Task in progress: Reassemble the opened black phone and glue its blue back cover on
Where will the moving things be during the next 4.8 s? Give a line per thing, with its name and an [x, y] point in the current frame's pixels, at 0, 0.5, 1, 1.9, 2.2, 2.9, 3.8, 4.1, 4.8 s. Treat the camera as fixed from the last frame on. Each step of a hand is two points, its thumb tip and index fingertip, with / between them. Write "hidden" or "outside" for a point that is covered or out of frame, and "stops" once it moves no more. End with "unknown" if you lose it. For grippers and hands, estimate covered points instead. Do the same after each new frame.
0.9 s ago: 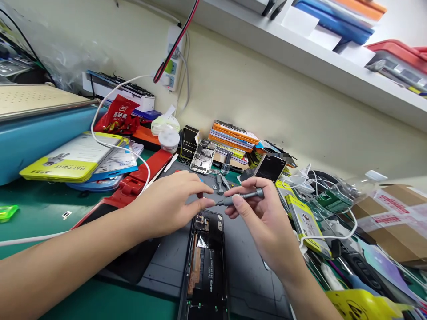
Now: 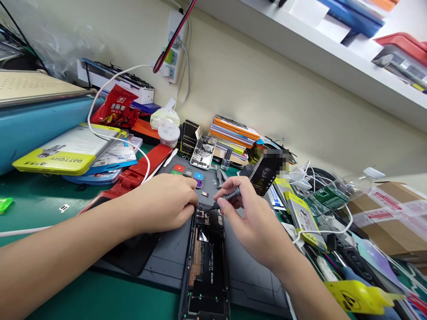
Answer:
gray precision screwdriver: [227, 198] [216, 194] [213, 198] [215, 199] [215, 200] [214, 199] [247, 199] [249, 201] [250, 201]
left hand: [190, 203]/[192, 211] [188, 203]/[187, 212] [190, 202]/[193, 210] [177, 174]/[184, 177] [179, 177]/[187, 177] [184, 181]/[196, 180] [194, 187]/[194, 178] [198, 182]/[193, 179] [195, 178]/[192, 181]
right hand: [222, 198]/[221, 190] [211, 194]/[214, 191] [216, 187]/[218, 194] [219, 188]/[218, 193] [214, 190]/[217, 195] [217, 189]/[217, 195] [250, 188]/[250, 195] [252, 191]/[252, 198] [253, 193]/[252, 198]

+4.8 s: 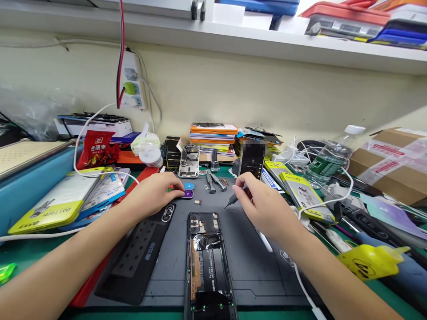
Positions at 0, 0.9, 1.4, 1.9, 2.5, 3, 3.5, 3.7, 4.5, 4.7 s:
gray precision screwdriver: [236, 196] [237, 197] [227, 211] [227, 210] [223, 214] stops
right hand: [237, 187]/[238, 192] [233, 194]/[242, 193] [223, 213]/[230, 208] [223, 214]/[228, 207] [221, 222]/[226, 213] [223, 217]/[230, 213] [223, 218]/[229, 213] [222, 219]/[229, 213] [216, 222]/[225, 217] [218, 219]/[224, 215]

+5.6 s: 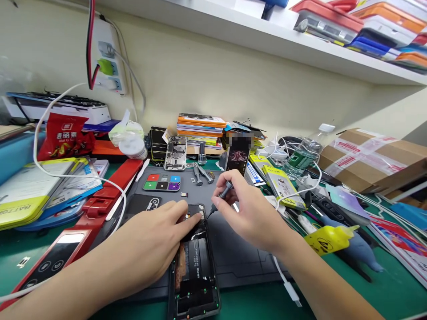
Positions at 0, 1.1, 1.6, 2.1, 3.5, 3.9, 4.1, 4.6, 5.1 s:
gray precision screwdriver: [220, 199] [209, 200] [206, 204] [209, 209] [208, 210] [208, 208] [210, 206] [222, 186] [220, 188]
left hand: [170, 231]/[202, 219] [182, 233]/[201, 233] unknown
right hand: [217, 198]/[217, 190] [203, 202]/[206, 198] [207, 200]/[203, 198] [205, 201]/[205, 198] [209, 205]/[202, 199] [209, 204]/[200, 198] [207, 204]/[202, 198] [222, 178]/[221, 170] [221, 181]/[220, 172]

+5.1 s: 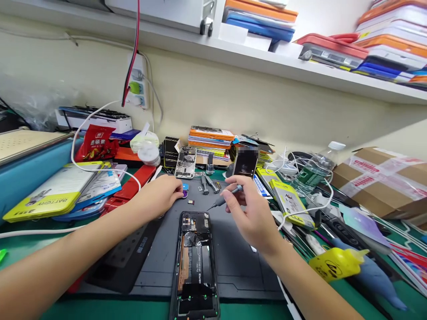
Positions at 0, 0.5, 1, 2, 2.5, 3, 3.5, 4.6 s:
gray precision screwdriver: [224, 198] [227, 197] [214, 203] [212, 206] [210, 207] [206, 210] [197, 209] [178, 212]
left hand: [182, 192]/[178, 196] [181, 189]/[177, 197] [187, 207]/[179, 209] [183, 210]/[178, 215] [183, 213]/[179, 218] [161, 211]/[179, 218] [156, 220]/[181, 226] [168, 227]/[175, 229]
right hand: [225, 192]/[225, 184] [229, 190]/[228, 183] [215, 199]/[220, 190] [213, 202]/[217, 191] [210, 208]/[213, 195] [204, 205]/[205, 197] [195, 206]/[195, 196] [176, 206]/[179, 207]

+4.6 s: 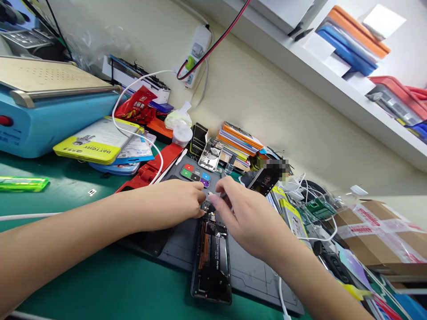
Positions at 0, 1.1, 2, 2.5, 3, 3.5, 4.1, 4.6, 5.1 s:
gray precision screwdriver: [216, 204] [218, 204] [217, 203] [216, 205] [216, 204] [215, 206] [216, 206] [225, 202] [255, 195]
left hand: [193, 212]/[198, 215] [191, 206]/[201, 215] [192, 208]/[197, 216] [191, 208]/[197, 216] [191, 206]/[197, 216] [185, 184]/[198, 190] [183, 173]/[195, 176] [194, 186]/[199, 189] [197, 183]/[196, 188]
right hand: [216, 197]/[216, 200] [218, 197]/[214, 197] [218, 195]/[218, 198] [216, 197]/[217, 199] [217, 197]/[214, 197] [215, 196]/[215, 197] [218, 199]/[213, 198] [219, 198]/[218, 198] [262, 186]/[259, 187]

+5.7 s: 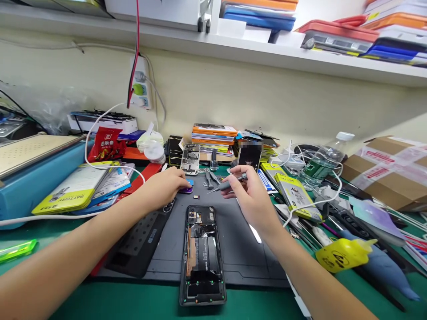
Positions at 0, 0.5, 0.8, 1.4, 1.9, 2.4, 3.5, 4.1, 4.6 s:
gray precision screwdriver: [228, 184] [228, 184] [228, 184] [226, 187] [218, 195] [215, 196] [206, 191] [198, 189] [188, 192]
left hand: [180, 184]/[189, 188] [182, 183]/[185, 187] [185, 183]/[183, 187] [182, 183]/[178, 191] [188, 207]/[182, 216] [190, 207]/[187, 216] [173, 199]/[185, 201] [167, 211]/[190, 213] unknown
right hand: [229, 173]/[231, 173] [228, 175]/[229, 174] [228, 175]/[229, 174] [227, 177]/[228, 176] [217, 186]/[221, 182] [213, 194]/[217, 185] [204, 187]/[206, 180] [196, 186]/[195, 177] [187, 186]/[187, 183]

